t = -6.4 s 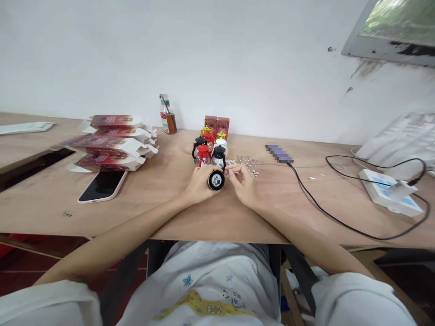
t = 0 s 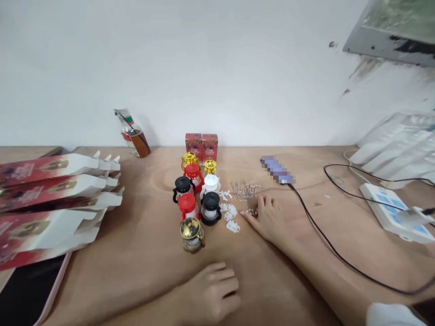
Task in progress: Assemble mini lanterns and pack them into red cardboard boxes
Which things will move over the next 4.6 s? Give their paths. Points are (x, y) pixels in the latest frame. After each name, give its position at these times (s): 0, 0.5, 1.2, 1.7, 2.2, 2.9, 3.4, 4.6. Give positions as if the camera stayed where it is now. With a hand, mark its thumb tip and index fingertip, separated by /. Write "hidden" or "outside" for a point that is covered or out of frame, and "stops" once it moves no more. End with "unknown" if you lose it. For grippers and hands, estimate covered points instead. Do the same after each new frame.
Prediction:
red cardboard lantern box: (209, 148) (209, 148) (209, 148) (225, 139) (254, 265) (235, 300) (237, 303) (227, 294)
right hand: (242, 210)/(256, 205) (243, 208)/(245, 207) (221, 152)/(219, 140) (224, 144)/(232, 133) (288, 260)/(275, 232) (279, 283)/(265, 254) (285, 291)/(266, 281) (355, 262)/(341, 254)

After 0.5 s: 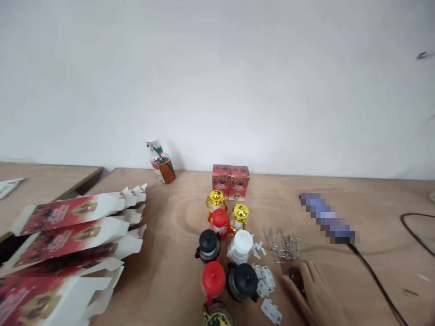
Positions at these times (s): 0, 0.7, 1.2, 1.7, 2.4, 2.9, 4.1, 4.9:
red cardboard lantern box: (239, 182) (239, 182) (265, 180) outside outside outside outside outside
right hand: (289, 280)/(289, 277) (259, 196)/(256, 180) (263, 186)/(273, 171) outside outside outside outside unknown

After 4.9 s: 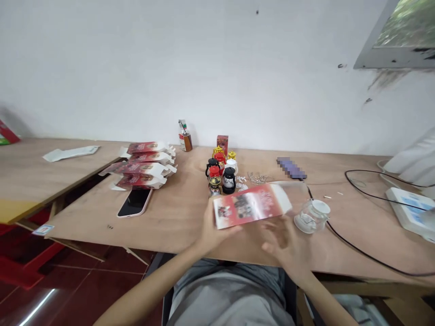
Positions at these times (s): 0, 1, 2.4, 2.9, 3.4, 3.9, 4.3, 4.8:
red cardboard lantern box: (248, 206) (255, 193) (254, 184) (260, 195) (240, 211) (235, 213) (218, 195) (217, 195)
left hand: (238, 227)/(227, 201) (236, 211)/(234, 187) (239, 220)/(239, 189) (248, 244)/(247, 204) (228, 207)/(240, 209) (224, 214)/(234, 197) (210, 188)/(220, 189) (216, 195)/(205, 191)
right hand: (268, 235)/(273, 213) (253, 193)/(252, 185) (279, 184)/(267, 181) (268, 188)/(267, 185) (249, 202)/(243, 204) (266, 202)/(250, 187) (246, 212)/(247, 188) (237, 214)/(254, 182)

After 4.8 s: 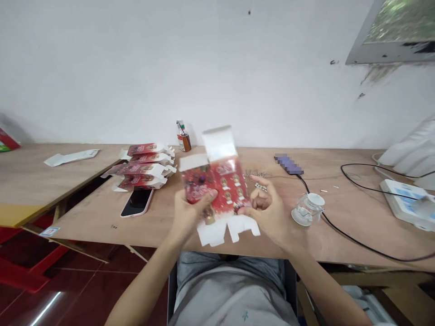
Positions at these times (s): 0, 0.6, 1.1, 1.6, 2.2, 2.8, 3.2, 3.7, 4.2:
red cardboard lantern box: (216, 190) (137, 150) (130, 185) stops
white mini lantern: (308, 210) (308, 210) (294, 200) (244, 215) (233, 211) (234, 211) (240, 217) (239, 215) (234, 213)
thin wire lantern handle: hidden hidden hidden hidden (247, 195) (252, 194) (255, 193) (255, 192) (263, 187)
left hand: (215, 190)/(204, 187) (143, 153)/(118, 152) (148, 148)/(122, 140) (235, 225)/(230, 215) (232, 220)/(220, 218) (233, 219)/(221, 217) (239, 228)/(228, 223) (238, 227)/(228, 221) (232, 219)/(224, 218)
right hand: (236, 207)/(251, 177) (293, 199)/(297, 176) (292, 200)/(291, 196) (249, 218)/(255, 209) (245, 200)/(242, 198) (252, 187)/(252, 190) (249, 194)/(252, 197) (251, 196)/(254, 198) (260, 184)/(261, 186)

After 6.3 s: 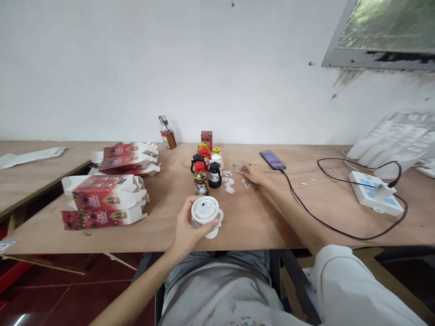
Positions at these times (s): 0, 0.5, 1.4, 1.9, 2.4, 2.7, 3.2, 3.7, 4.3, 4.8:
left hand: (219, 219)/(207, 205) (216, 223)/(203, 208) (214, 220)/(214, 209) (211, 218)/(212, 208) (208, 217)/(210, 208) (209, 217)/(211, 208) (211, 217)/(211, 208) (213, 217)/(211, 207) (209, 214)/(208, 205) (208, 214)/(207, 204)
right hand: (242, 173)/(243, 168) (246, 170)/(244, 166) (222, 219)/(221, 216) (227, 209)/(225, 211) (232, 171)/(230, 172) (227, 180)/(225, 179) (221, 207)/(219, 207) (215, 220)/(213, 213) (216, 217)/(211, 214) (216, 215)/(211, 216)

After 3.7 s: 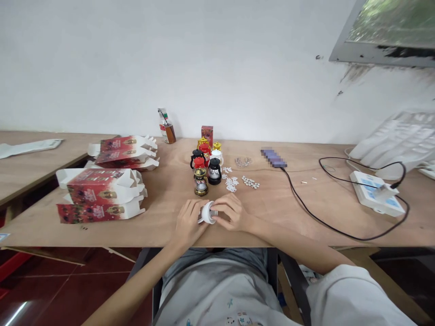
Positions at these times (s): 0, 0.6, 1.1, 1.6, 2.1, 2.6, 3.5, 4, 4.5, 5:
white mini lantern: (207, 213) (205, 209) (205, 209) (205, 207) (234, 185) (229, 183) stops
left hand: (211, 214)/(210, 204) (208, 210)/(207, 201) (207, 210)/(206, 201) (205, 209)/(203, 200) (238, 192)/(236, 179) (235, 185)/(232, 175) stops
right hand: (214, 217)/(211, 210) (215, 214)/(209, 211) (214, 212)/(210, 212) (230, 187)/(228, 190) (242, 176)/(240, 176) (236, 182)/(234, 182) (235, 184)/(231, 184) (235, 184)/(232, 185) (236, 183)/(234, 185) (234, 181)/(240, 184)

